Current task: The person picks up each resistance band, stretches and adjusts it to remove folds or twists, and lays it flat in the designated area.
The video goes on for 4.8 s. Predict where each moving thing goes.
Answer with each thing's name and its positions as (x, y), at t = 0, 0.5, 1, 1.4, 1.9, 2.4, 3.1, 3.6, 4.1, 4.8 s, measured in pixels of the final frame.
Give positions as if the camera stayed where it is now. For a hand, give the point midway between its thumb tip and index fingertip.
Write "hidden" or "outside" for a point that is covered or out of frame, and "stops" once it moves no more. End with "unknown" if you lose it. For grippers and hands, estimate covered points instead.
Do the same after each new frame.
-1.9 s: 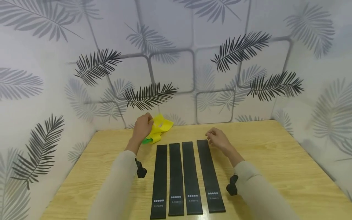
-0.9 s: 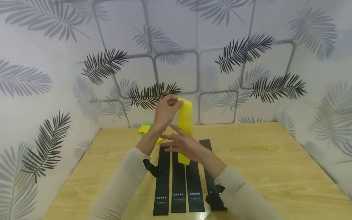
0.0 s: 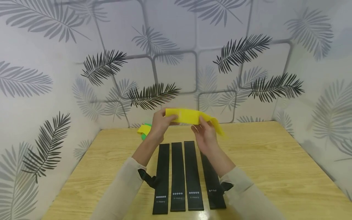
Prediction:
yellow resistance band: (195, 117) (201, 123) (210, 130) (212, 142) (215, 151) (215, 159) (222, 157) (222, 157) (219, 157) (231, 153)
left hand: (178, 111) (181, 132) (189, 151) (201, 165) (216, 176) (221, 190) (229, 196) (230, 197) (222, 186) (145, 130)
right hand: (199, 115) (209, 116) (220, 115) (223, 120) (221, 130) (219, 135) (218, 137) (218, 139) (223, 138) (225, 138)

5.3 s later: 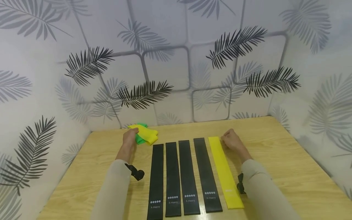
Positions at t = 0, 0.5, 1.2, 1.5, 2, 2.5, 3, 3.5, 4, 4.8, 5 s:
yellow resistance band: (144, 133) (140, 125) (132, 110) (141, 116) (159, 120) (163, 130) (175, 133) (189, 134) (201, 134) (227, 140) (237, 145)
right hand: (221, 136) (220, 134) (217, 135) (197, 130) (160, 119) (162, 125) (173, 127) (186, 133) (200, 141) (229, 164) (236, 172)

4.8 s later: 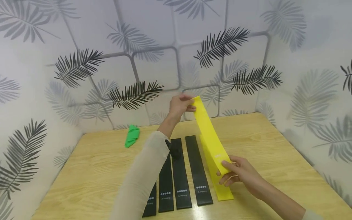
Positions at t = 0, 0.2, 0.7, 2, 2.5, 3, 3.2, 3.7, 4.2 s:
yellow resistance band: (210, 134) (220, 137) (226, 149) (219, 164) (211, 170) stops
green resistance band: (132, 136) (132, 136) (132, 136) (132, 136) (132, 136) (132, 136) (132, 136) (126, 134) (122, 137)
left hand: (194, 100) (201, 105) (210, 116) (212, 130) (194, 123) (148, 126) (139, 131) (132, 132) (129, 129)
right hand: (217, 158) (224, 166) (232, 177) (237, 190) (238, 172) (216, 144) (209, 139) (200, 138) (178, 149)

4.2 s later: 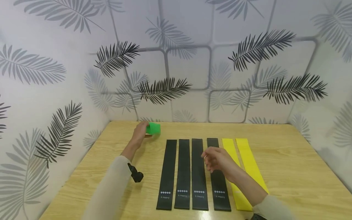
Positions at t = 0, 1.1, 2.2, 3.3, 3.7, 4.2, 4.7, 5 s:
green resistance band: (153, 129) (156, 137) (157, 149) (169, 155) (165, 138) (159, 134) (158, 135) (157, 136)
left hand: (153, 123) (164, 128) (166, 141) (163, 142) (166, 123) (168, 118) (166, 119) (164, 119)
right hand: (202, 150) (174, 135) (177, 135) (169, 129) (168, 131) (160, 145) (159, 148) (159, 152)

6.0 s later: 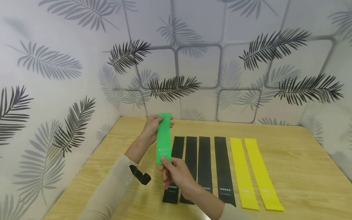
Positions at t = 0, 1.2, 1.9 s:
green resistance band: (164, 136) (161, 156) (158, 165)
left hand: (169, 115) (167, 125) (167, 134)
right hand: (162, 160) (155, 182) (151, 190)

